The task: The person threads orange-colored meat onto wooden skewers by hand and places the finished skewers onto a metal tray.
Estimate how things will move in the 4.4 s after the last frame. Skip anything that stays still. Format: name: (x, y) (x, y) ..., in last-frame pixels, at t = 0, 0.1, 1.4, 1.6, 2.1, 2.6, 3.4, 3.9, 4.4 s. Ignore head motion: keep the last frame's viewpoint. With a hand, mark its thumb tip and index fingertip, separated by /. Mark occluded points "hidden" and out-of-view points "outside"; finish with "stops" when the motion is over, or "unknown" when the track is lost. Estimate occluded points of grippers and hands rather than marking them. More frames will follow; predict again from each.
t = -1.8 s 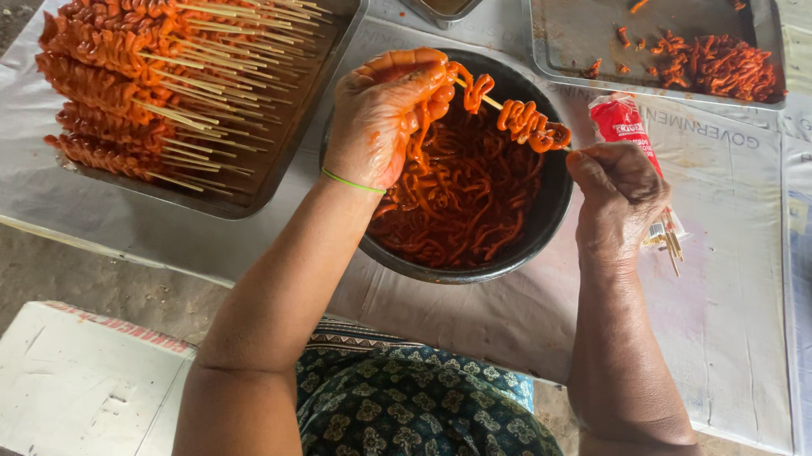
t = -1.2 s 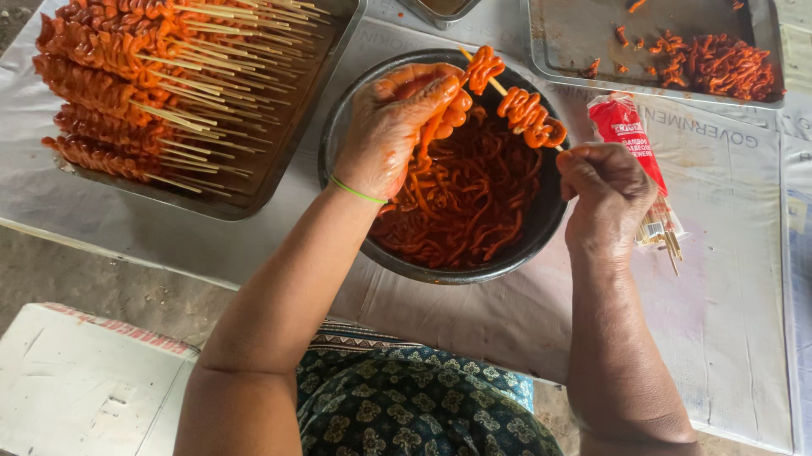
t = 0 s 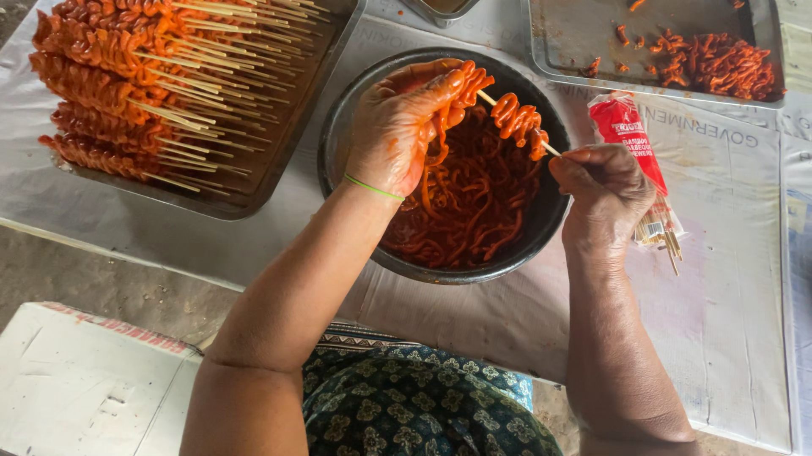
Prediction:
wooden skewer threaded with orange meat: (501, 110) (502, 110) (499, 111) (498, 114) (514, 100) (501, 112) (489, 109) (490, 115) (490, 116)
left hand: (450, 75)/(462, 71) (452, 76)/(464, 70) (436, 70)/(442, 63) (447, 75)/(453, 68) (443, 84)/(451, 75) (425, 71)/(432, 61) (435, 69)/(437, 49) (460, 82)/(470, 80) (467, 106)/(473, 97)
right hand: (564, 161)/(575, 159) (559, 161)/(568, 158) (572, 158)/(581, 153) (559, 160)/(569, 159) (571, 154)/(572, 152) (579, 152)/(585, 153) (552, 158)/(559, 164) (541, 159)/(549, 171) (547, 156)/(553, 167)

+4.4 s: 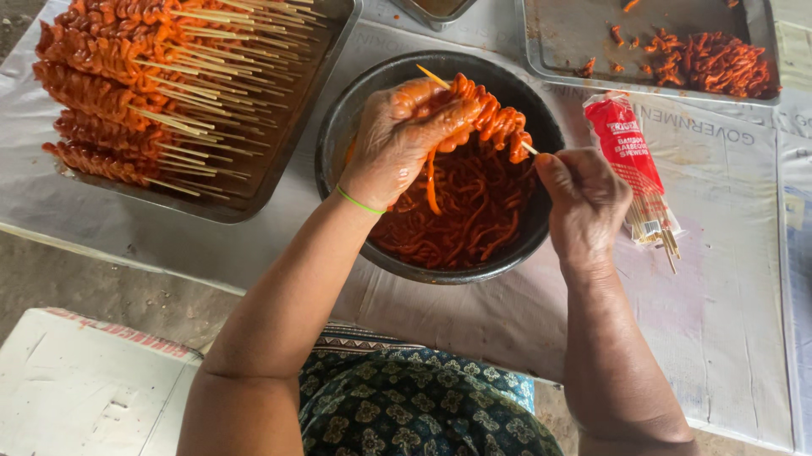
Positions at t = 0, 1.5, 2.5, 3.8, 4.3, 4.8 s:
wooden skewer threaded with orange meat: (487, 117) (508, 117) (506, 120) (515, 108) (509, 119) (501, 114)
left hand: (464, 106)/(470, 97) (430, 76)/(438, 71) (427, 84)/(433, 79) (443, 105)/(449, 96) (423, 79)/(429, 72) (451, 84)/(456, 81)
right hand: (545, 155)/(551, 167) (573, 154)/(583, 162) (576, 160)/(592, 158) (581, 157)/(586, 150) (581, 158)/(589, 154) (561, 160)/(574, 158)

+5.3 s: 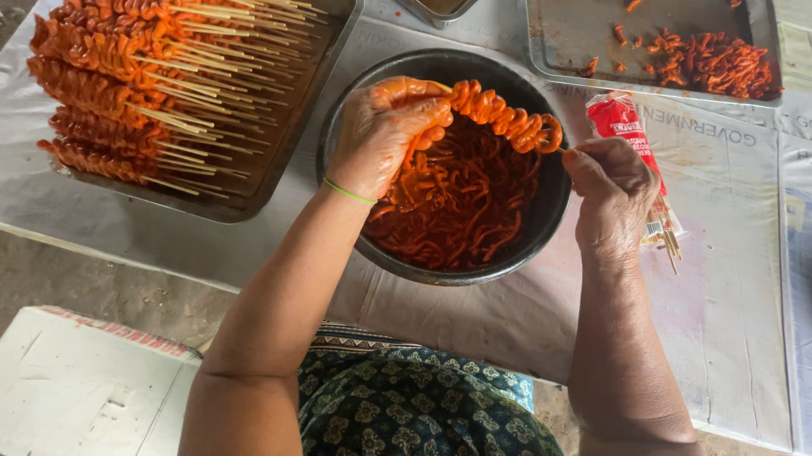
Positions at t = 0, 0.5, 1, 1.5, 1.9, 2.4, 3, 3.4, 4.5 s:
wooden skewer threaded with orange meat: (504, 117) (501, 119) (493, 110) (509, 99) (496, 114) (494, 114) (509, 110) (496, 117) (505, 109)
left hand: (440, 100)/(444, 91) (422, 80)/(430, 77) (430, 75)/(438, 75) (445, 98)/(450, 88) (420, 79)/(431, 75) (425, 81)/(429, 72) (441, 97)/(444, 85) (421, 81)/(428, 68) (437, 89)/(441, 84)

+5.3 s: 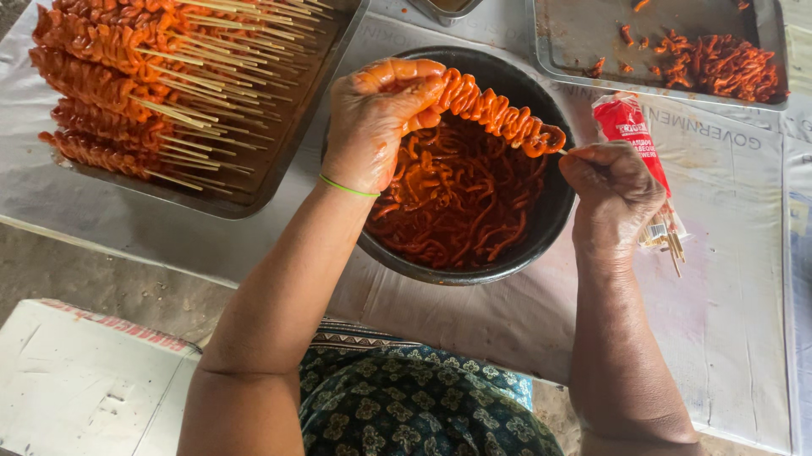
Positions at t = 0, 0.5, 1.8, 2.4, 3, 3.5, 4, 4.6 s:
wooden skewer threaded with orange meat: (499, 114) (493, 102) (469, 99) (470, 89) (477, 72) (490, 60) (473, 75) (462, 75)
left hand: (433, 78)/(436, 71) (454, 94)/(455, 58) (471, 138)/(467, 98) (492, 149)/(501, 125) (500, 140)/(506, 122) (491, 151)/(496, 116) (501, 141)/(508, 114) (487, 129)/(490, 105)
right hand: (569, 164)/(579, 159) (541, 168)/(545, 168) (533, 168)/(538, 165) (529, 164)/(537, 163) (531, 152)/(535, 153) (533, 149)/(537, 151) (529, 155)/(531, 156) (526, 163)/(524, 153)

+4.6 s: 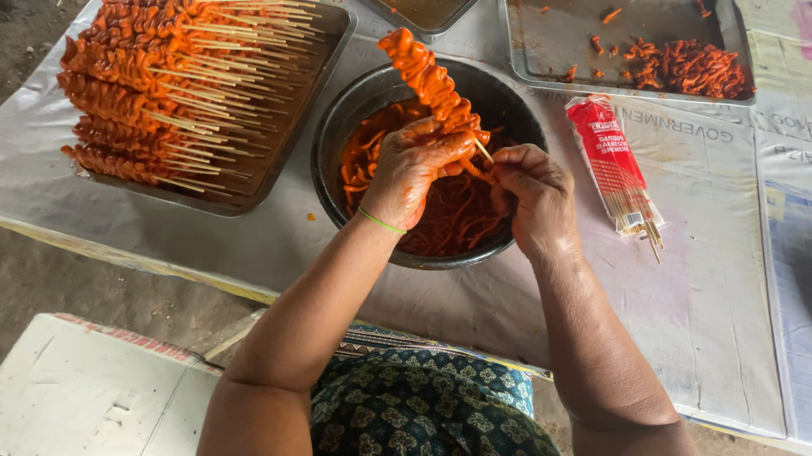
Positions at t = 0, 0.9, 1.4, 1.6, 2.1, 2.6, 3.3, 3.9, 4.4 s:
wooden skewer threaded with orange meat: (436, 90) (435, 109) (407, 84) (404, 83) (446, 99) (447, 94) (449, 92) (452, 95) (444, 102)
left hand: (461, 138)/(464, 117) (470, 131)/(469, 117) (440, 100)/(443, 94) (438, 102)/(438, 93) (468, 147)/(475, 124) (458, 154)/(466, 147) (451, 149)/(459, 162) (446, 112)/(459, 83) (455, 112)/(470, 98)
right hand: (501, 168)/(499, 159) (481, 167)/(493, 141) (499, 185)/(492, 151) (496, 198)/(480, 160) (494, 172)/(484, 166) (495, 175)/(492, 168) (495, 176)/(490, 169) (497, 180)/(497, 174) (491, 181)/(489, 175)

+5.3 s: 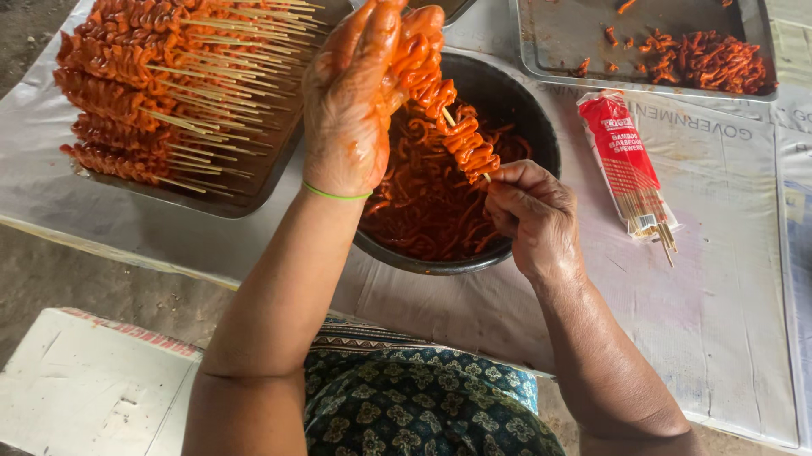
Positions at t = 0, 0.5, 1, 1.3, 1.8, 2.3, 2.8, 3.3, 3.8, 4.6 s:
wooden skewer threaded with orange meat: (443, 104) (451, 121) (462, 127) (456, 124) (457, 127) (462, 134) (463, 131) (598, 88) (584, 94) (602, 99)
loose strand of orange meat: hidden hidden hidden hidden hidden hidden hidden hidden (441, 134) (438, 77)
left hand: (380, 22)/outside (416, 70)/(447, 64) (440, 99)/(460, 80) (467, 128)/(466, 96) (478, 130)/(473, 104) (458, 107)/(475, 94) (475, 122)/(473, 98) (412, 128)/(414, 126) (443, 133)/(418, 129) (445, 54)/(449, 40)
right hand: (498, 184)/(495, 182) (498, 186)/(494, 186) (501, 186)/(498, 185) (501, 184)/(495, 182) (501, 183)/(496, 180) (501, 186)/(496, 182) (508, 182)/(503, 176) (596, 150)/(605, 149) (587, 154)/(598, 154) (603, 159)/(616, 157)

